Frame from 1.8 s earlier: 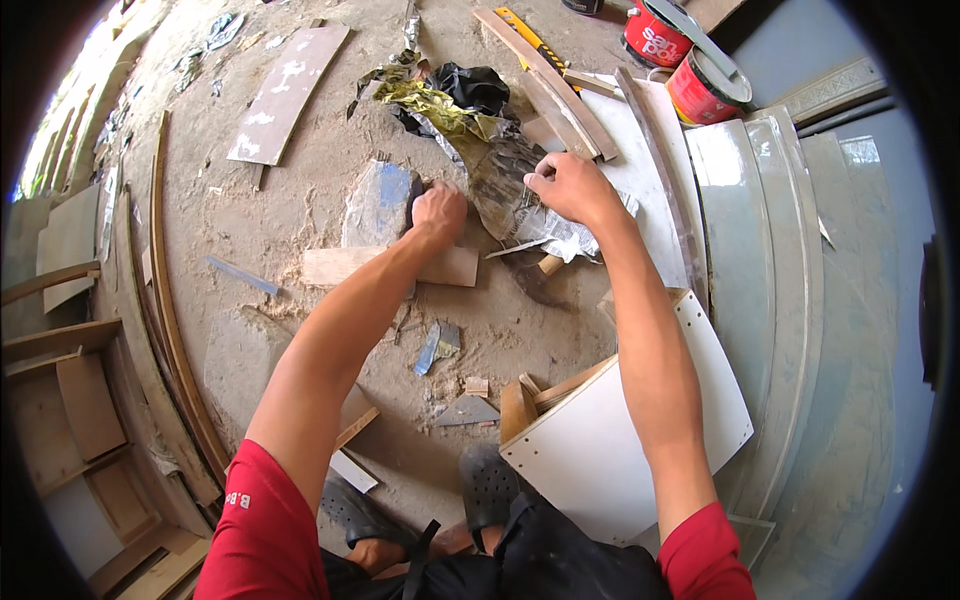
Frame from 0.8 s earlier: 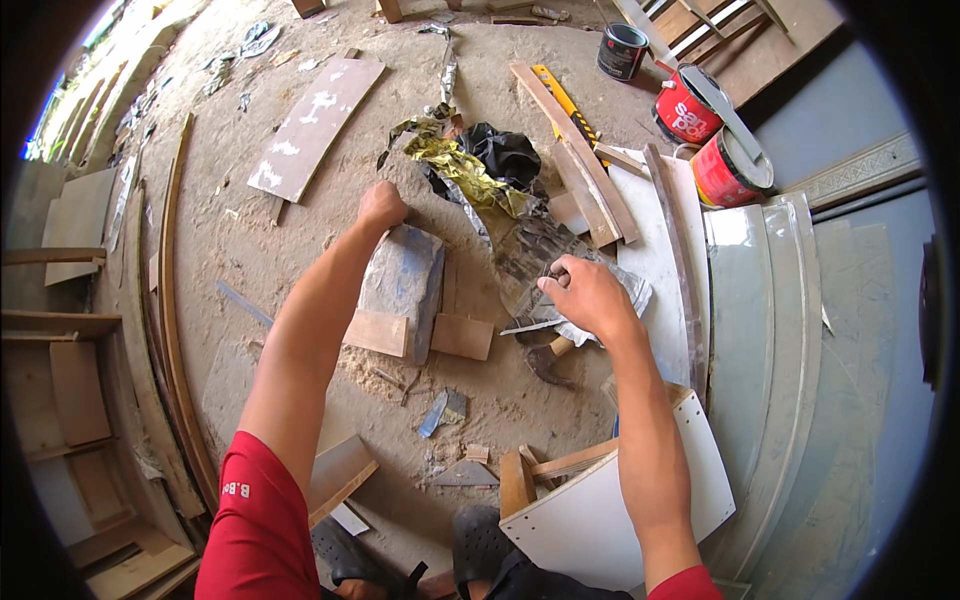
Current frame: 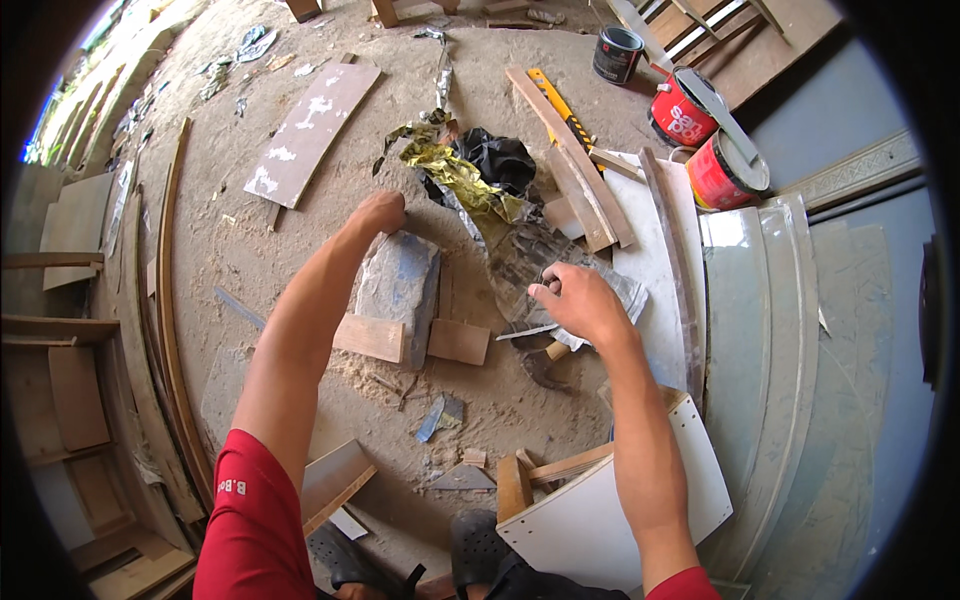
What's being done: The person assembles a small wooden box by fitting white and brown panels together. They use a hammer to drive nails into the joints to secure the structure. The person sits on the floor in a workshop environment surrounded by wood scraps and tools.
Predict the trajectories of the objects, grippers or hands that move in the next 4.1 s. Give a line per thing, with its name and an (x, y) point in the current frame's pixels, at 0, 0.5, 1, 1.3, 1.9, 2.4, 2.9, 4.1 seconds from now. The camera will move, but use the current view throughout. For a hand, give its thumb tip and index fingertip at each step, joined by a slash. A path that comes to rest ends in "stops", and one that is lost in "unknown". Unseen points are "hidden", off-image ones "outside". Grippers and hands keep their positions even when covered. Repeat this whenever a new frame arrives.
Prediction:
left hand: (395, 221)/(389, 223) (424, 191)/(410, 202) (513, 243)/(499, 244) (409, 221)/(403, 216) (411, 226)/(405, 222) (511, 254)/(502, 255) (388, 186)/(379, 197) (457, 250)/(447, 242)
right hand: (534, 289)/(551, 281) (536, 283)/(555, 278) (560, 274)/(579, 269) (549, 276)/(568, 269) (546, 276)/(565, 271) (555, 268)/(574, 265) (548, 274)/(566, 270) (554, 292)/(565, 290)

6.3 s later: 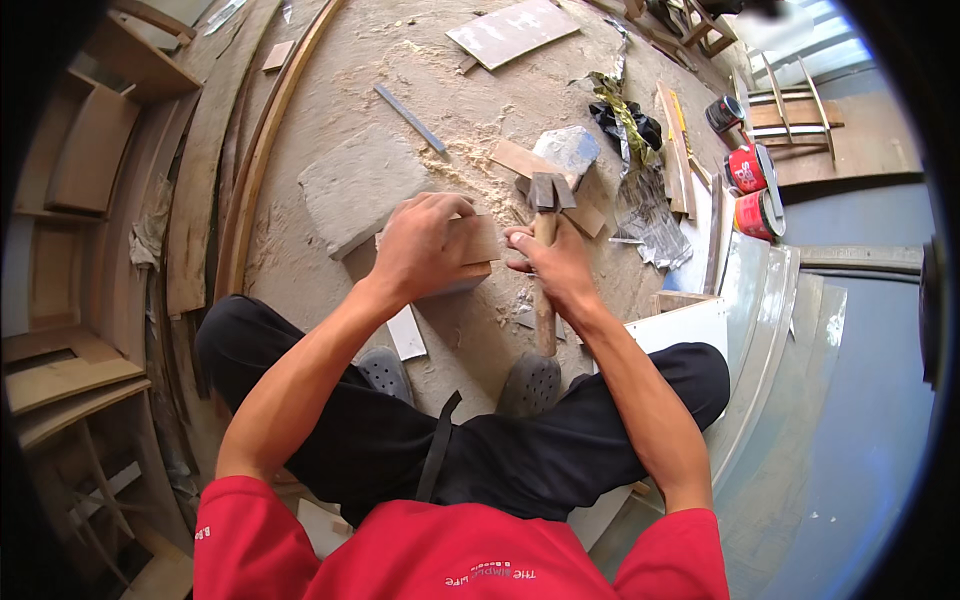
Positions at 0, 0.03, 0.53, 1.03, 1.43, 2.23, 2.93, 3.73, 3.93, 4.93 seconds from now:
claw hammer with wooden handle: (545, 237) (542, 238) (526, 245) (544, 308) (545, 310) (542, 287) (542, 265) (537, 255) (538, 250) (532, 236)
small wooden box of white and brown panels: (454, 255) (456, 254) (454, 260) (457, 316) (461, 321) (455, 314) (455, 292) (451, 282) (453, 277) (458, 276)
small metal nail: hidden hidden hidden (488, 298) (494, 297) (486, 267) (486, 245) (483, 235) (478, 230) (487, 222)
left hand: (473, 225)/(469, 216) (470, 221)/(465, 211) (473, 211)/(468, 207) (481, 305)/(480, 299) (482, 297)/(483, 286) (478, 262)/(468, 257) (476, 236)/(467, 234) (473, 227)/(468, 228) (470, 221)/(465, 219) (471, 234)/(474, 223)
right hand: (512, 231)/(521, 227) (509, 230)/(519, 228) (489, 241)/(504, 239) (512, 332)/(514, 327) (511, 330)/(515, 326) (509, 302)/(516, 295) (508, 274)/(525, 267) (508, 261)/(524, 258) (507, 260)/(522, 258) (501, 252)/(508, 257)

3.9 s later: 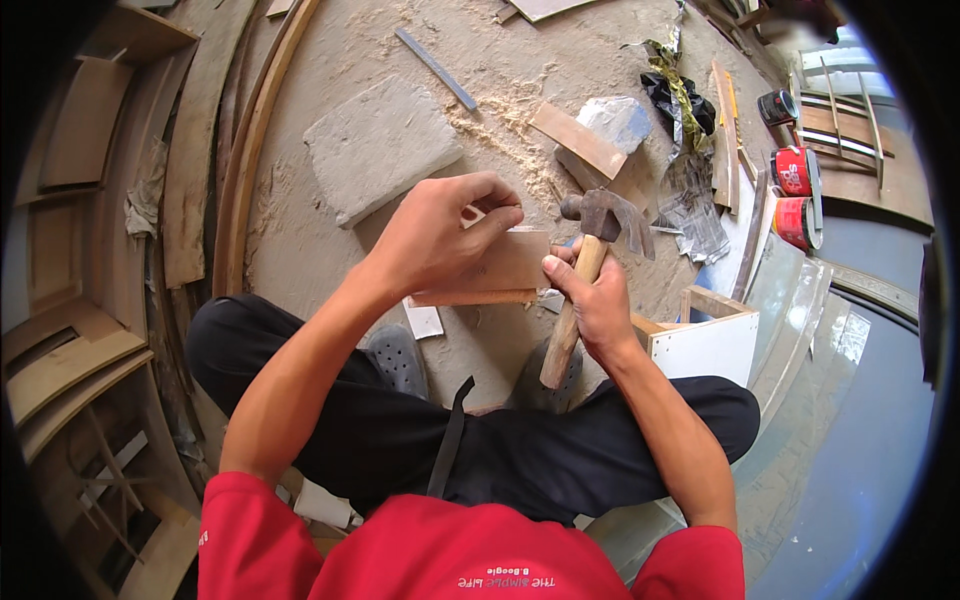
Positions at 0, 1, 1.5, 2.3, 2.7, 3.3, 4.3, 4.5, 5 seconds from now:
claw hammer with wooden handle: (591, 259) (584, 248) (583, 245) (621, 235) (611, 251) (585, 255) (643, 283) (605, 280) (600, 267)
small metal nail: (522, 226) (534, 211) (534, 210) (534, 204) (535, 206) (533, 205) (532, 220) stops
left hand: (513, 213)/(506, 208) (512, 227)/(516, 213) (516, 221)/(518, 210) (518, 211)/(521, 199) (516, 221)/(526, 203) (512, 217)/(525, 207) (528, 281)/(511, 212) stops
right hand: (550, 259)/(566, 255) (544, 250)/(550, 253) (544, 245)/(555, 244) (585, 225)/(584, 236) (566, 254)/(574, 249) (557, 268)/(562, 240) (588, 282)/(600, 265) (574, 290)/(584, 267) (568, 282)/(577, 250)

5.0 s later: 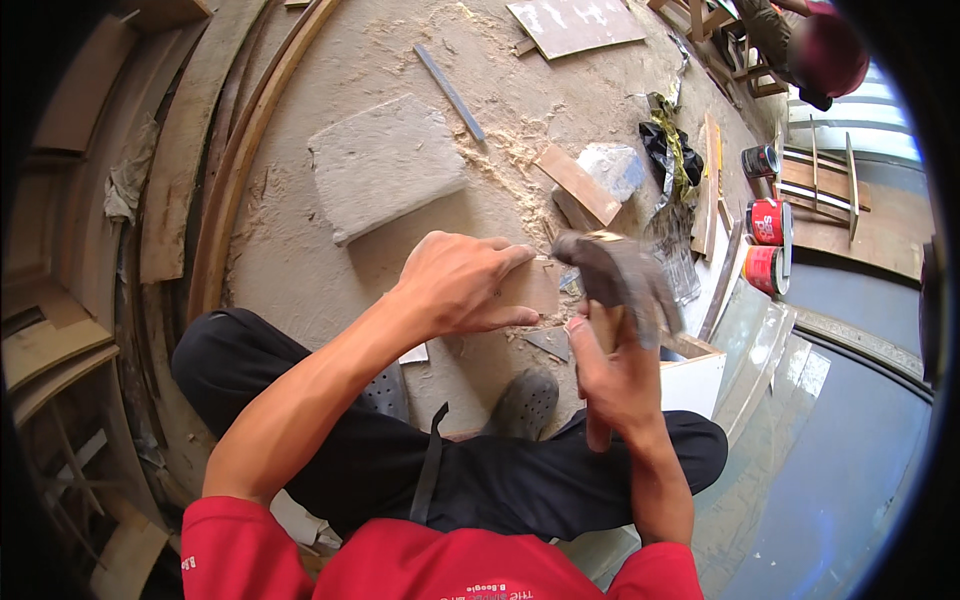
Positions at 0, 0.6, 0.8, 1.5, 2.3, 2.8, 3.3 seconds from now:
claw hammer with wooden handle: (607, 316) (588, 322) (624, 317) (609, 303) (622, 298) (605, 304) (617, 345)
left hand: (537, 324)/(522, 253) (540, 324)/(525, 251) (538, 323)/(521, 251) (538, 323)/(524, 251) (527, 282)/(525, 253) (473, 229)/(481, 227) (433, 206)/(436, 214)
right hand: (577, 328)/(587, 299) (570, 330)/(574, 309) (582, 319)/(590, 308) (579, 309)/(584, 301) (594, 296)/(600, 295) (567, 300)/(580, 276) (572, 340)/(584, 347)

